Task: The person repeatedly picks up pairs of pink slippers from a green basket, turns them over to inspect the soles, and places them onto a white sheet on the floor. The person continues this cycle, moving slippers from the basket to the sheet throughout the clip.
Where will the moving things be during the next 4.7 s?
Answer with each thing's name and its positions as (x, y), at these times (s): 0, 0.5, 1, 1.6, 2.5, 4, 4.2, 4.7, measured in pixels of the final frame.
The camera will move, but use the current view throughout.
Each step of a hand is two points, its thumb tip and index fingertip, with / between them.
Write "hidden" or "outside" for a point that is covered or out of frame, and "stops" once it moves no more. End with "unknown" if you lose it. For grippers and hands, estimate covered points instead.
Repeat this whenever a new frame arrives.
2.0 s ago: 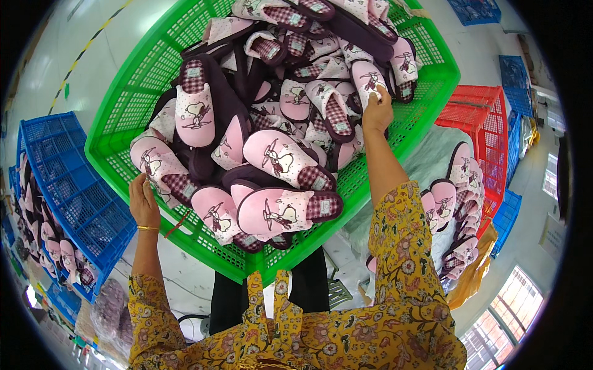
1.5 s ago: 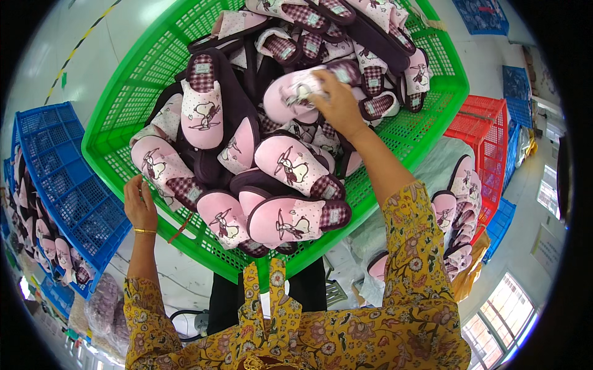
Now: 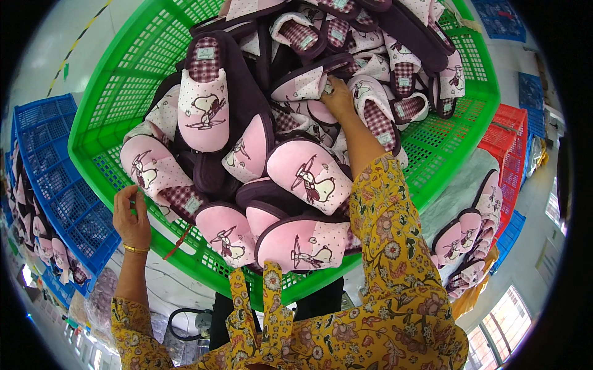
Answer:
pink cartoon slipper with plaid insole: (307, 80) (307, 80) (305, 69) (212, 126) (206, 121) stops
pink cartoon slipper with plaid insole: (375, 113) (375, 113) (375, 113) (375, 113) (380, 110) (243, 141) (238, 140) (266, 139)
left hand: (138, 193)/(135, 189) (137, 193)/(134, 187) (140, 191)/(137, 186) (150, 187)/(147, 183) (137, 186)/(133, 177) (143, 187)/(138, 180) stops
right hand: (322, 91)/(329, 74) (317, 87)/(320, 83) (322, 77)/(325, 78) (207, 136)/(210, 112) (397, 112)/(398, 105) (281, 171)/(265, 163) (288, 152)/(276, 146) (249, 109)/(268, 99)

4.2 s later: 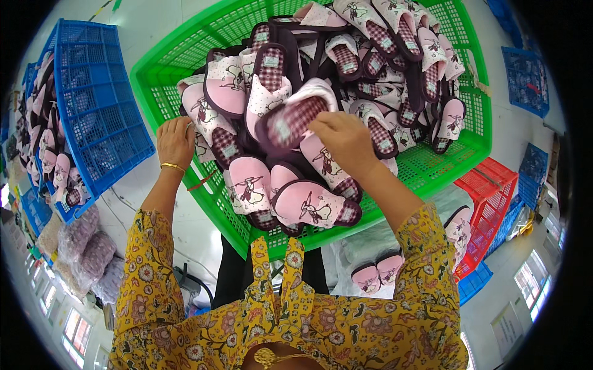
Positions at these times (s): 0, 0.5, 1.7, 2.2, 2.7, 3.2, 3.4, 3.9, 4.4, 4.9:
pink cartoon slipper with plaid insole: (296, 115) (315, 121) (302, 119) stops
pink cartoon slipper with plaid insole: (376, 129) hidden (374, 128) (366, 118) (341, 99) (333, 94) stops
pink cartoon slipper with plaid insole: hidden hidden hidden hidden hidden hidden hidden (366, 145) (366, 145) (373, 135)
left hand: (191, 126)/(188, 120) (192, 127)/(189, 121) (187, 126)/(185, 122) (187, 126)/(184, 123) (184, 128)/(181, 123) stops
right hand: (324, 134)/(318, 127) (309, 99)/(321, 97) (358, 116)/(364, 120) (366, 125)/(367, 117) (328, 102)/(333, 93) (350, 99)/(353, 95) (355, 115)/(353, 104) (357, 115)/(359, 111) (361, 106)/(361, 105) (379, 124)/(384, 114)

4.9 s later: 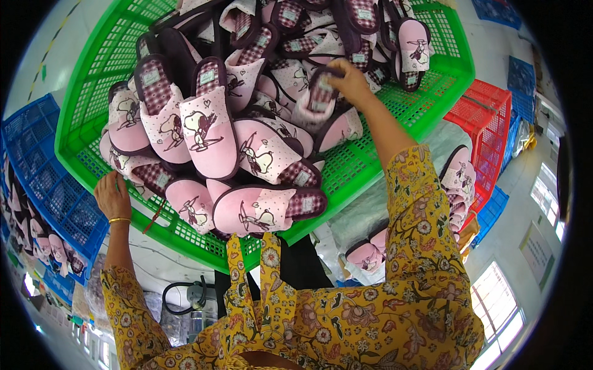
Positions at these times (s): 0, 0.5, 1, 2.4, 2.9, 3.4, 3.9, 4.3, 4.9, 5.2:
pink cartoon slipper with plaid insole: (247, 69) (247, 69) (247, 69) (424, 239) (452, 224) (451, 223) (451, 223) (451, 223) hidden hidden
pink cartoon slipper with plaid insole: (317, 96) (309, 83) (285, 70) (459, 227) (457, 239) (454, 233) (454, 233) (454, 233) hidden hidden
left hand: (118, 177)/(115, 175) (118, 177)/(115, 175) (120, 175)/(118, 172) (130, 215)/(126, 211) (143, 226)/(142, 226) (161, 234)/(161, 233) (136, 214)/(134, 213) (121, 181)/(118, 178) (123, 182)/(122, 182) (124, 182)/(123, 183)
right hand: (323, 80)/(326, 66) (317, 75)/(325, 61) (275, 81)/(258, 58) (441, 236)/(436, 230) (454, 232)/(453, 229) (437, 229)/(434, 228) (408, 196)/(403, 189) (309, 87)/(308, 75) (301, 76)/(299, 67) (295, 72)/(300, 68)

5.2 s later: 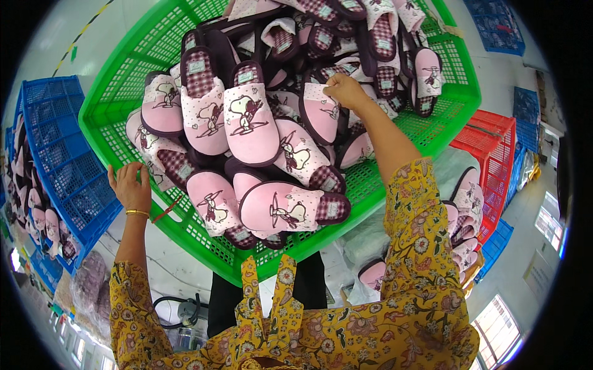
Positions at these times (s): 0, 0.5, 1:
pink cartoon slipper with plaid insole: (322, 108) (320, 108) (313, 75)
right hand: (324, 91)/(328, 88) (321, 91)/(322, 89) (331, 75)/(330, 80)

